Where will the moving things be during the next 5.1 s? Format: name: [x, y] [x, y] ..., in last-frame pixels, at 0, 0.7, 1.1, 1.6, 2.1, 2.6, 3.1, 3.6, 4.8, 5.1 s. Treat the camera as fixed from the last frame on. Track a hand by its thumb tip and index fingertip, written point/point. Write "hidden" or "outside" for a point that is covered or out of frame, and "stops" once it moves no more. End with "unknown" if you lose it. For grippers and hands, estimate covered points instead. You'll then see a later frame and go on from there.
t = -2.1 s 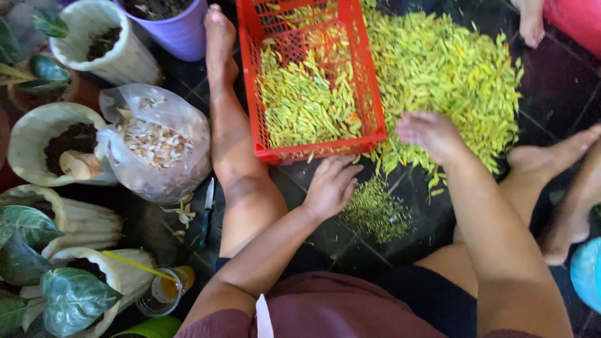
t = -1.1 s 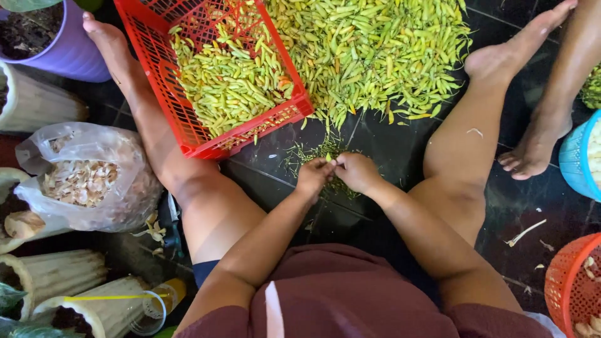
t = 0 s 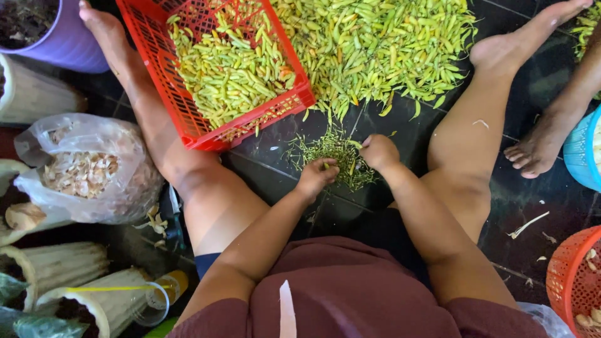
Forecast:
handful of green chilies: hidden [331, 158] [322, 157] [325, 156] [321, 160] [318, 165] [320, 164] [331, 169] hidden hidden
yellow chili pepper: hidden hidden [371, 160] [353, 167] [335, 174] [317, 165] hidden hidden hidden hidden
left hand: [338, 168]/[334, 162] [327, 151]/[329, 151] [319, 150]/[320, 152] [317, 152]/[320, 150] [339, 163]/[337, 162] [320, 158]/[329, 154] [334, 167]/[332, 166] [339, 175]/[336, 172] [329, 167]/[328, 154] [334, 158]/[328, 150]
right hand: [360, 151]/[364, 147] [338, 156]/[336, 158] [326, 167]/[330, 163] [351, 147]/[359, 154] [339, 159]/[338, 159] [355, 169]/[347, 164] [356, 172]/[354, 167] [338, 162]/[341, 165] [348, 107]/[354, 101] [343, 141]/[342, 139]

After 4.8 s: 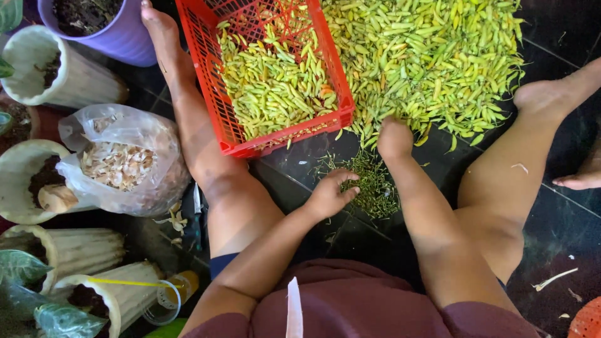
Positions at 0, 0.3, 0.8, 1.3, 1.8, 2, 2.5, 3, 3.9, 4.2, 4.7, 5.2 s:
handful of green chilies: hidden hidden [354, 181] [351, 178] [339, 187] [345, 172] [337, 184] [339, 174] [332, 167] [337, 172] [334, 184] [335, 174]
left hand: [358, 190]/[358, 177] [363, 180]/[356, 170] [365, 185]/[362, 179] [355, 181]/[358, 178] [347, 172]/[348, 170] [352, 171]/[350, 169] [343, 172]/[343, 166] [352, 177]/[348, 172] [337, 164]/[338, 170] [344, 167]/[344, 175] [338, 170]/[340, 167] [347, 172]/[344, 173]
right hand: [382, 129]/[389, 124] [374, 165]/[373, 162] [366, 175]/[365, 174] [374, 182]/[370, 179] [376, 158]/[382, 159] [352, 179]/[357, 184] [380, 153]/[385, 151] [374, 160]/[378, 160] [341, 179]/[344, 182] [354, 182]/[356, 191] [380, 161]/[386, 157] [379, 164]/[383, 165]

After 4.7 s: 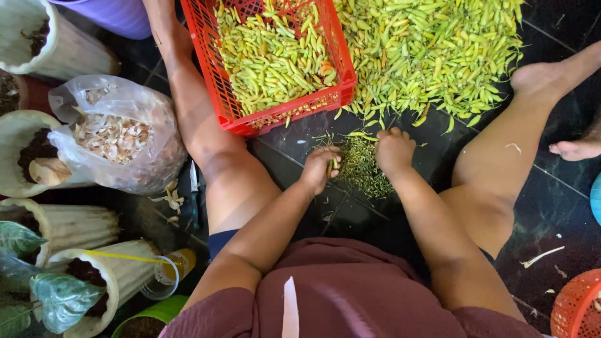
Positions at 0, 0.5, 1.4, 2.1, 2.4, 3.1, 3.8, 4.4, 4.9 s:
handful of green chilies: [332, 166] [333, 157] [328, 150] [316, 160] [315, 156] [342, 151] [339, 155] [334, 150] [328, 156]
curved yellow-green chili pepper: hidden hidden hidden hidden hidden [350, 149] [347, 151] [337, 145] [332, 148]
left hand: [335, 153]/[338, 150] [344, 155]/[342, 156] [339, 154]/[334, 148] [316, 145]/[321, 145] [311, 136]/[318, 142] [351, 148]/[348, 149] [348, 151]/[347, 154] [338, 146]/[337, 147] [327, 144]/[331, 143]
right hand: [377, 144]/[383, 141] [376, 147]/[380, 149] [341, 144]/[339, 141] [344, 131]/[344, 126] [354, 130]/[350, 125] [359, 157]/[359, 154] [359, 156]/[359, 160] [345, 166]/[346, 164] [371, 144]/[376, 140]

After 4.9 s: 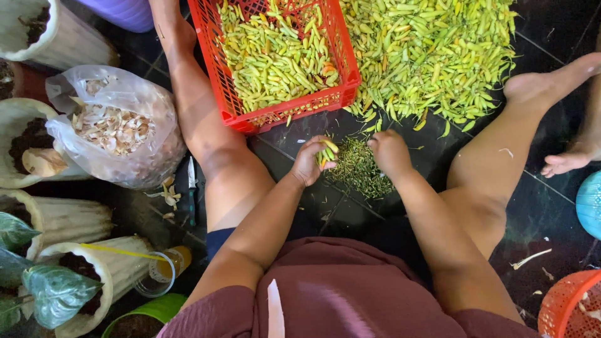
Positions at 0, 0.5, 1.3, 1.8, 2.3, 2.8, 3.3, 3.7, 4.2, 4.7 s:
handful of green chilies: [327, 153] [338, 164] [334, 172] [330, 166] [334, 160] [336, 166] [339, 162] [336, 170] [339, 162] [336, 175]
left hand: [325, 141]/[329, 141] [347, 159]/[344, 155] [343, 163]/[343, 164] [343, 162]/[339, 156] [346, 167]/[342, 161] [341, 160]/[346, 153] [350, 167]/[346, 162] [348, 167]/[345, 162] [350, 168]/[343, 161] [348, 173]/[349, 165]
right hand: [369, 143]/[374, 139] [349, 153]/[350, 152] [369, 130]/[359, 117] [366, 131]/[369, 123] [347, 159]/[347, 160] [370, 137]/[365, 123] [349, 158]/[351, 159] [362, 143]/[356, 134] [347, 157]/[347, 157] [379, 136]/[390, 135]

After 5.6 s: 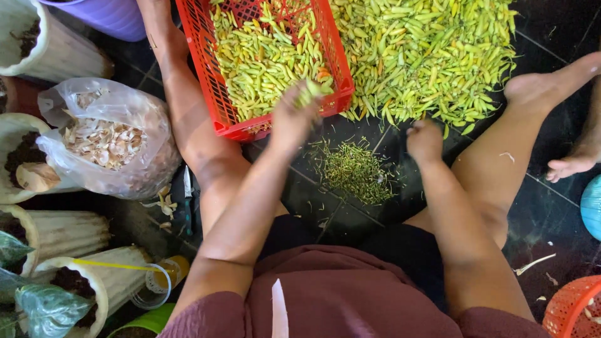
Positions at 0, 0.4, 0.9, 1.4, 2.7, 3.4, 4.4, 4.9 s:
left hand: [323, 100]/[312, 83] [304, 71]/[258, 40] [357, 170]/[352, 166] [344, 168]/[345, 166] [345, 166]/[348, 163] [352, 178]/[350, 173] [341, 161]/[343, 161] [348, 171]/[345, 168]
right hand: [408, 132]/[414, 129] [404, 132]/[407, 127] [359, 178]/[359, 176] [355, 184]/[350, 186] [385, 154]/[386, 147] [363, 163]/[363, 164] [386, 159]/[391, 156] [355, 172]/[353, 170]

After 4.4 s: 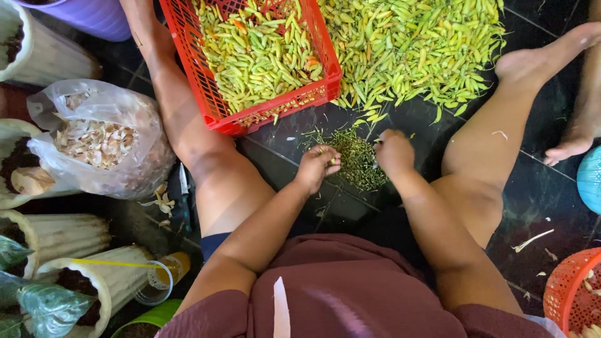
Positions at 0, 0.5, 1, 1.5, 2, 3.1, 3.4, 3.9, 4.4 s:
left hand: [332, 151]/[334, 151] [340, 160]/[338, 158] [333, 153]/[338, 151] [329, 150]/[330, 150] [332, 155]/[333, 154] [340, 163]/[341, 158] [334, 151]/[333, 153] [330, 147]/[335, 147] [342, 166]/[339, 165]
right hand: [378, 147]/[384, 143] [346, 161]/[345, 159] [361, 130]/[365, 120] [334, 158]/[333, 159] [370, 130]/[373, 128] [375, 128]/[382, 129] [341, 158]/[341, 161] [365, 120]/[367, 116] [341, 156]/[343, 157]

